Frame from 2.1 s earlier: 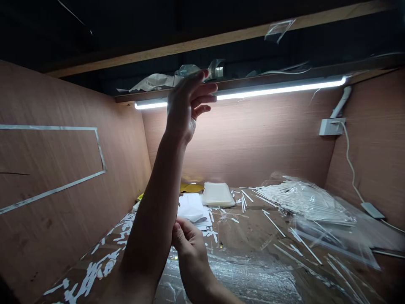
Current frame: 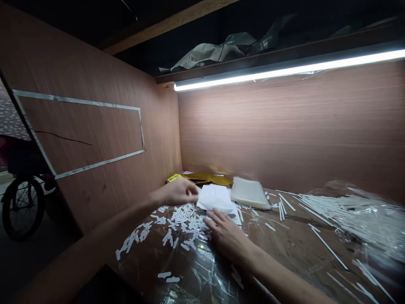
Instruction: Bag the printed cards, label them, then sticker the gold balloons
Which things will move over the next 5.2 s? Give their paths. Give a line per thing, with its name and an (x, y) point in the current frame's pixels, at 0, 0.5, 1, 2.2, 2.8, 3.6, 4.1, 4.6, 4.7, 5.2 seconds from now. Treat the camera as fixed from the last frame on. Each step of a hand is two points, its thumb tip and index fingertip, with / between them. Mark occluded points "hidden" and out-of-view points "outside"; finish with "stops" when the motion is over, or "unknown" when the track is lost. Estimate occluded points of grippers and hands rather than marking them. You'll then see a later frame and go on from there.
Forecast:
stack of white cards: (217, 201) (216, 199) (216, 200) (215, 195) (215, 194) (215, 190) (217, 189) (219, 189) (218, 189) (223, 198)
yellow label sheet: (175, 179) (175, 179) (175, 179) (175, 179) (175, 179) (191, 176) (192, 176) (194, 177) (193, 177) (188, 181)
pile of white paper scraps: (185, 222) (185, 222) (185, 222) hidden (177, 199) (177, 199) (177, 199) (173, 195) (172, 195) (169, 198)
left hand: (200, 198)/(198, 196) (178, 220)/(180, 206) (173, 203)/(176, 205) unknown
right hand: (212, 231)/(204, 220) (225, 218)/(216, 213) (208, 230)/(203, 229) (218, 224)/(210, 219) (221, 216)/(210, 208) (221, 209)/(213, 198) unknown

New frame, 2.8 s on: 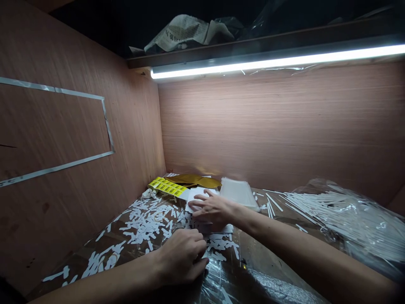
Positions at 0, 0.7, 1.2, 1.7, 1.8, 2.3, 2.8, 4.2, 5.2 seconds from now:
stack of white cards: (201, 201) (201, 197) (204, 195) (206, 194) (205, 194) (211, 204) (204, 207) (210, 213) (210, 213)
yellow label sheet: (169, 187) (170, 184) (172, 184) (175, 184) (174, 185) (170, 190) (170, 190) (170, 190) (179, 181)
pile of white paper scraps: (147, 221) (147, 221) (147, 221) (146, 213) (145, 214) (143, 215) (136, 215) (127, 224) (161, 195)
left hand: (204, 261)/(196, 261) (201, 214)/(197, 220) (242, 258)/(235, 227) (182, 215)/(182, 205) (184, 215)/(183, 204) (178, 225)/(181, 210) (173, 225)/(173, 205) (117, 272)/(84, 254) (167, 193)/(159, 185)
right hand: (208, 227)/(196, 219) (209, 219)/(199, 207) unknown

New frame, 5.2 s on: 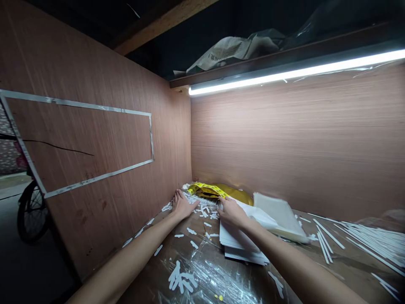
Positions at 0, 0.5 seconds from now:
left hand: (195, 201)/(188, 192) (159, 270)/(132, 246)

